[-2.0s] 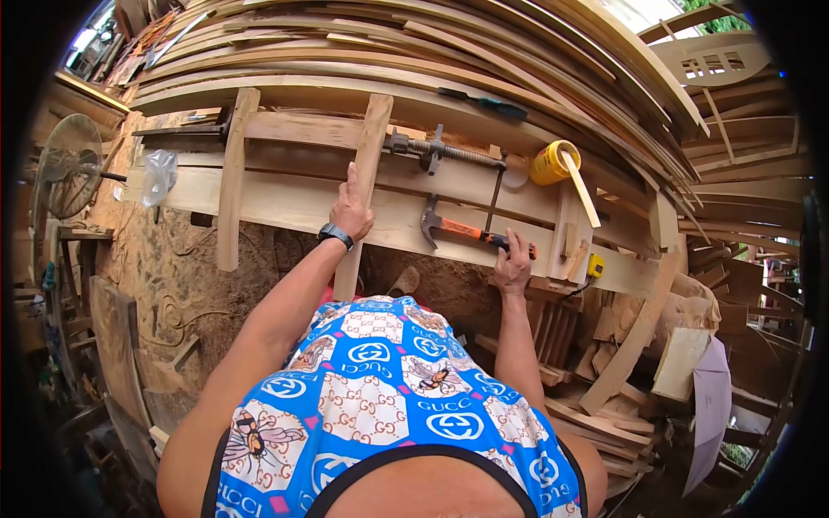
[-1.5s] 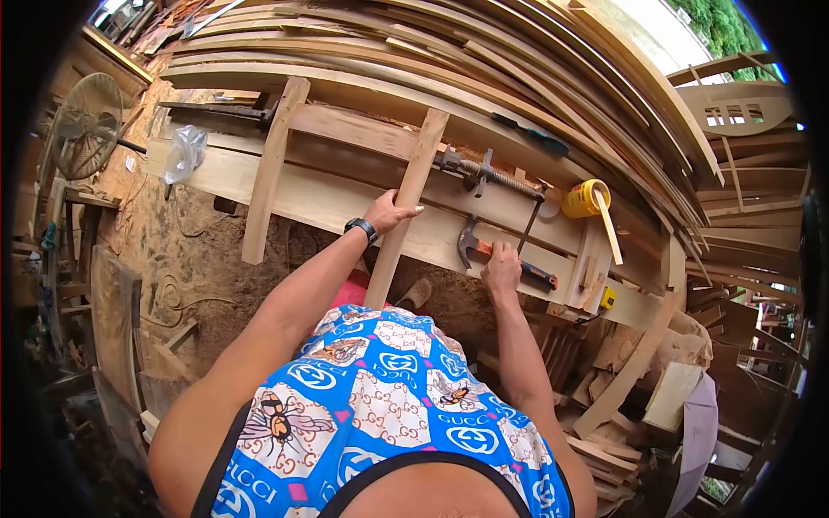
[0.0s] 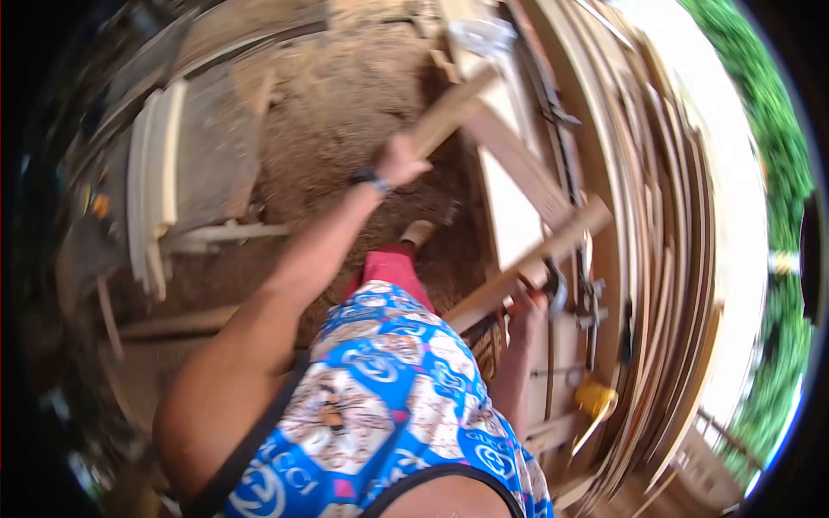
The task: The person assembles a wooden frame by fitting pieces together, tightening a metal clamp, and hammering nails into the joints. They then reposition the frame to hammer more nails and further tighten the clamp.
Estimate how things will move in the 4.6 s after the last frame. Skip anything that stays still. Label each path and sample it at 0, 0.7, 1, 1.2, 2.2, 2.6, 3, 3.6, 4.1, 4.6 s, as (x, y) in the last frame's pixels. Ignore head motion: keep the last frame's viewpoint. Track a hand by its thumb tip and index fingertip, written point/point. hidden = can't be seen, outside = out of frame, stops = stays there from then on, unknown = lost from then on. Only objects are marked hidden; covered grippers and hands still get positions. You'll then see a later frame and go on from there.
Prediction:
H-shaped wooden frame: (518, 166) (501, 176) (505, 152) (494, 146) (482, 126) (479, 123) (482, 134) (478, 124) (477, 131) (476, 133)
claw hammer with orange and black handle: (531, 300) (512, 302) (483, 265) (454, 244) (516, 96) (490, 102) (536, 87) (487, 115) (504, 95) (512, 106)
left hand: (427, 164)/(414, 149) (413, 170)/(400, 150) (436, 115)/(433, 97) (439, 96)/(438, 79) (424, 93)/(427, 84) (425, 94)/(427, 83) (426, 91)/(428, 84) (425, 92)/(426, 86) (420, 93)/(421, 84) (419, 96)/(420, 85)
right hand: (521, 281)/(523, 274) (505, 284)/(515, 271) (473, 244)/(491, 231) (447, 223)/(452, 216) (474, 96)/(473, 100) (471, 107)/(477, 126) (485, 82)/(487, 95) (472, 124)/(478, 139) (481, 106)/(487, 120) (486, 110)/(489, 124)

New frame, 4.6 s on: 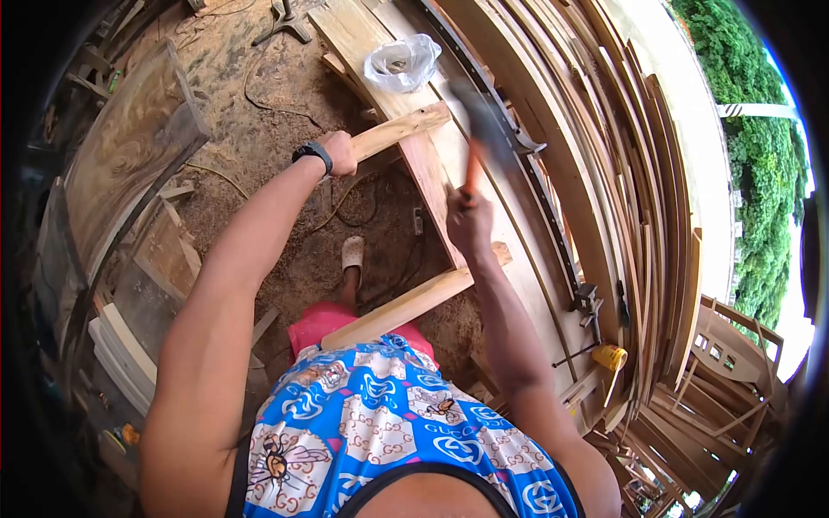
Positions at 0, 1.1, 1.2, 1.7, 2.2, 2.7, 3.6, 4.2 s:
H-shaped wooden frame: (431, 188) (427, 183) (410, 172) (333, 125) (330, 139) stops
claw hammer with orange and black handle: (474, 163) (496, 215) (506, 236) (511, 234) (467, 160) (475, 116) (470, 139) (484, 153)
left hand: (350, 168)/(344, 148) (332, 172)/(325, 151) (313, 176)/(304, 154) (280, 211)/(268, 213) (280, 227)/(269, 227) (279, 224)/(267, 224) stops
right hand: (448, 185)/(455, 199) (480, 238)/(490, 256) (492, 259)/(500, 276) (499, 265)/(503, 273) (459, 190)/(473, 199) (462, 158)/(475, 168) (456, 170)/(468, 180) (463, 184)/(476, 199)

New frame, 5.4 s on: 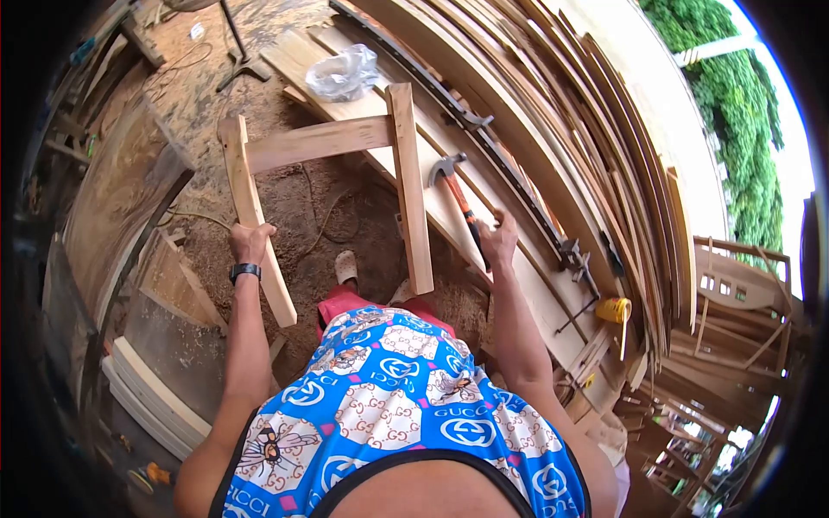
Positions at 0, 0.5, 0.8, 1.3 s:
H-shaped wooden frame: (320, 140) (500, 240) (548, 351) (499, 379)
left hand: (271, 225)/(262, 229) (421, 225)/(421, 188) (518, 315)/(543, 285) (482, 319)/(486, 303)
right hand: (480, 218)/(496, 208) (528, 304)/(538, 276) (544, 384)/(546, 372) (497, 373)/(506, 362)

